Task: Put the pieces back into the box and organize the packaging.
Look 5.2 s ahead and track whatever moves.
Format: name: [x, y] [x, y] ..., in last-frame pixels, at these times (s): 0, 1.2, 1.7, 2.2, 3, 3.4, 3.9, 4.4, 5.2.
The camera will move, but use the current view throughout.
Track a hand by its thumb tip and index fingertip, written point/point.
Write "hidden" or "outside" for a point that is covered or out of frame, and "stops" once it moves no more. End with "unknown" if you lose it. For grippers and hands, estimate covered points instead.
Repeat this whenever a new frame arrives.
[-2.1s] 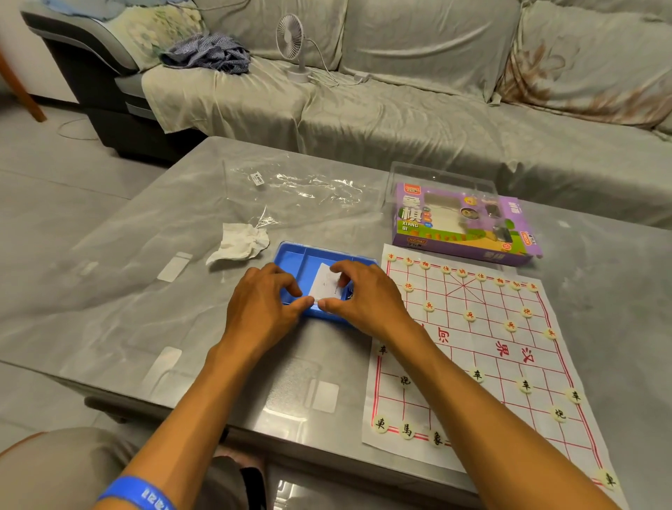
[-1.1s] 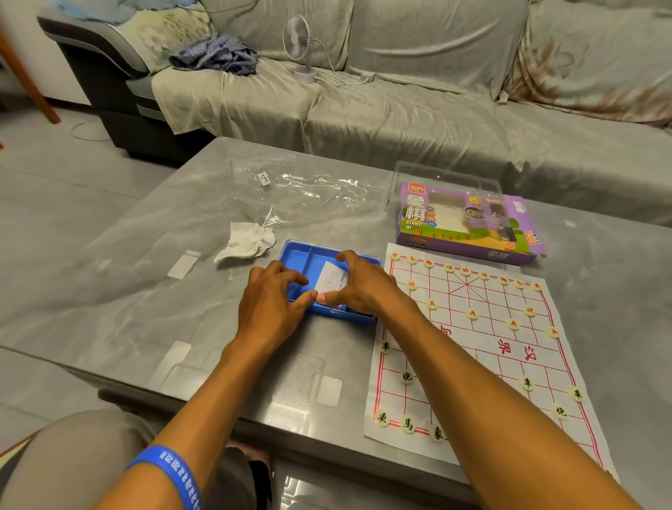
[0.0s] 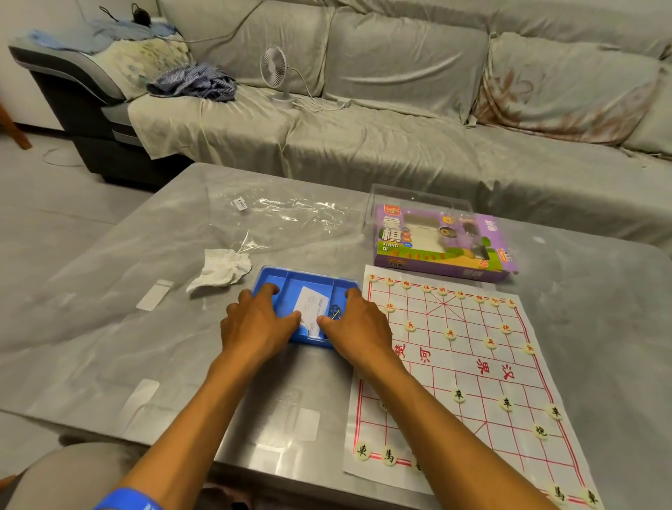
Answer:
blue plastic case with clear lid: [307, 306] [491, 257] [466, 236] [336, 245] [239, 304] stops
clear plastic insert tray: [420, 203] [433, 208] [358, 235] [221, 334] [184, 353] stops
left hand: [296, 312]/[274, 288] [393, 242]/[391, 221] [315, 268]/[316, 254] [224, 367]/[227, 337] [192, 317]/[185, 317] [198, 322]/[183, 313] [192, 301]/[185, 278] [257, 307]/[238, 267] [258, 287]/[249, 238]
right hand: [321, 313]/[348, 289] [538, 260]/[553, 252] [509, 244]/[520, 232] [383, 246]/[395, 230] [283, 284]/[291, 274] [276, 294]/[287, 276] [275, 298]/[286, 284] [280, 302]/[287, 284] [272, 308]/[289, 254]

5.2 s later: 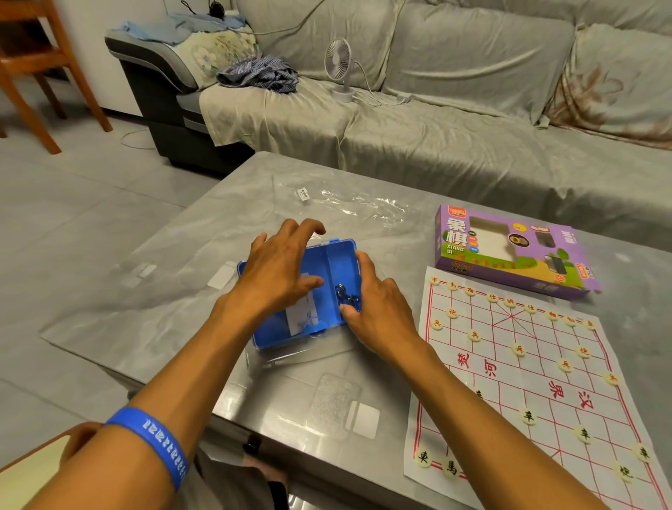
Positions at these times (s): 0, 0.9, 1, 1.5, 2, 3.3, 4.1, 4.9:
blue plastic case with clear lid: [310, 292] [314, 265] [319, 272] [305, 301] [293, 308] [507, 296] outside outside
clear plastic insert tray: [310, 341] [310, 341] [310, 341] [310, 341] [310, 341] outside outside outside
purple xiangqi cardboard box: [512, 252] [512, 252] [512, 252] [512, 252] [512, 252] [512, 252] [495, 249] [445, 178]
left hand: [325, 278]/[321, 228] [264, 245]/[268, 244] [255, 235]/[259, 240] [258, 288]/[251, 273] [259, 324]/[244, 289] [462, 268]/[455, 257] [583, 294]/[569, 254] [484, 194]/[492, 170]
right hand: [337, 300]/[358, 247] [360, 271]/[364, 248] [366, 269]/[364, 248] [349, 285]/[357, 265] [333, 300]/[336, 282] [603, 333]/[604, 315] outside outside

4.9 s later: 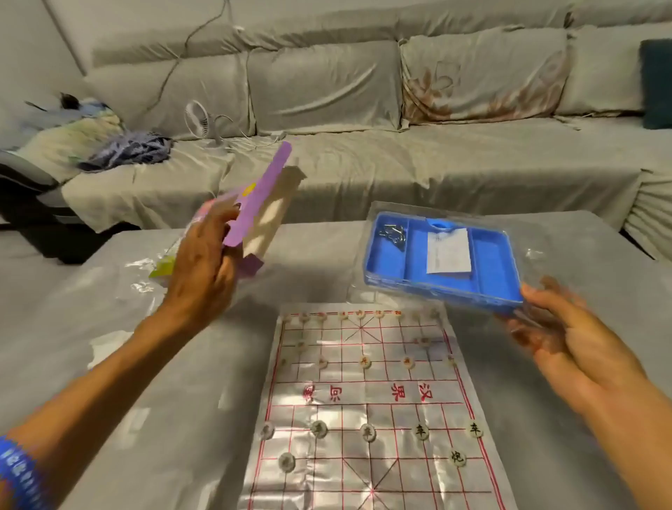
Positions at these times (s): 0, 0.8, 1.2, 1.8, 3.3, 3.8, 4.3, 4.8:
blue plastic case with clear lid: [442, 260] [279, 363] [290, 349] [263, 350] [175, 337] [178, 339] [175, 334] [168, 336]
clear plastic insert tray: [457, 273] [255, 399] [267, 378] [249, 377] [228, 375] [183, 374] hidden hidden
purple xiangqi cardboard box: [231, 226] [153, 335] [159, 335] [160, 330] [206, 348] [214, 343] [214, 334] [211, 332]
left hand: [228, 242]/[236, 215] [142, 360]/[176, 337] [178, 410]/[191, 356] [190, 411]/[209, 336] [171, 340]/[152, 299] [155, 354]/[140, 343] [160, 360]/[137, 349] [157, 362]/[136, 361]
right hand: [515, 292]/[530, 273] [343, 389]/[370, 339] [348, 363]/[389, 322] [313, 369]/[367, 329] [246, 380]/[283, 337] [212, 347]/[225, 343] [235, 334]/[234, 313] [230, 329]/[251, 313]

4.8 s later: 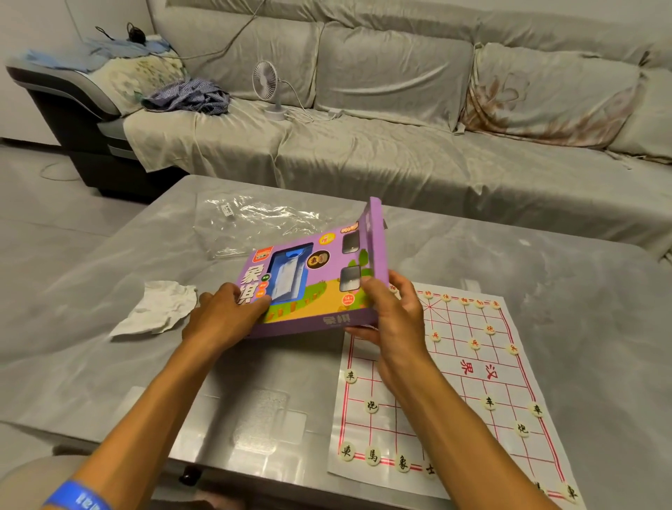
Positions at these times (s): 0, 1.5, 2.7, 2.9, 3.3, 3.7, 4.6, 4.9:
purple xiangqi cardboard box: [307, 281] [279, 262] [281, 262] [280, 261] [280, 259] [282, 262] stops
left hand: [269, 295]/[241, 292] [241, 250]/[200, 196] [238, 223]/[193, 191] [221, 204]/[202, 174] [210, 188]/[214, 184] [220, 196]/[220, 190] [241, 216]/[236, 204] [250, 229]/[235, 204]
right hand: [366, 277]/[374, 268] [344, 201]/[348, 175] [338, 181]/[334, 178] [337, 181]/[333, 179] [338, 174]/[330, 174] [341, 189]/[332, 177] [337, 208]/[333, 197] [334, 209]/[332, 197]

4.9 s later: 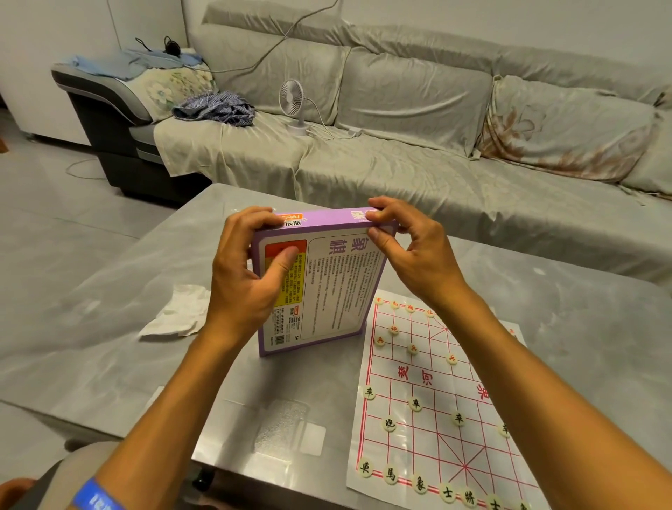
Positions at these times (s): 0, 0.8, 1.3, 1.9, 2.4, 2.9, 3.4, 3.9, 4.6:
blue plastic case with clear lid: hidden [299, 285] [280, 308] [264, 312] [276, 313] stops
purple xiangqi cardboard box: [317, 281] [307, 296] [296, 321] [274, 321] [289, 323] stops
crumpled white tissue: [178, 312] [178, 312] [178, 312] [178, 312] [178, 312] [182, 303] [218, 276] [269, 236] [272, 254]
left hand: [295, 245]/[283, 221] [380, 329]/[388, 305] [266, 295]/[262, 280] [257, 339]/[246, 308] [268, 346]/[259, 315] [197, 324]/[200, 315] [238, 297]/[231, 273] [281, 267]/[275, 239] [271, 264]/[266, 272]
right hand: [371, 231]/[368, 219] [374, 278]/[389, 265] [345, 319]/[354, 301] [298, 348]/[296, 323] [311, 361]/[304, 326] [304, 366]/[292, 331] [305, 361]/[293, 332] [303, 356]/[294, 331] [303, 353]/[293, 336]

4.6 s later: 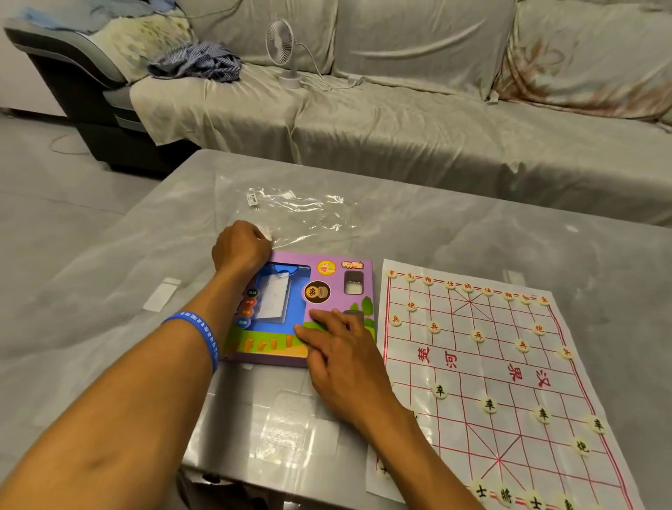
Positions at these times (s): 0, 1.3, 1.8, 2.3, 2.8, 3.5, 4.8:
crumpled white tissue: [261, 231] [265, 212] [266, 220] [266, 220] [266, 220] [211, 203] [280, 385]
clear plastic wrapper: [294, 216] [294, 216] [294, 216] [294, 216] [294, 216] [260, 205] [318, 312]
left hand: [268, 239]/[263, 249] [294, 238]/[273, 216] [300, 247]/[290, 244] [287, 235]/[259, 239] [268, 226]/[248, 228] [259, 229]/[241, 215] [343, 318]/[324, 271]
right hand: [309, 341]/[296, 321] [308, 340]/[296, 321] [309, 339]/[297, 321] [309, 341]/[296, 321] [309, 340]/[295, 319] [308, 340]/[296, 320] [328, 302]/[333, 278]

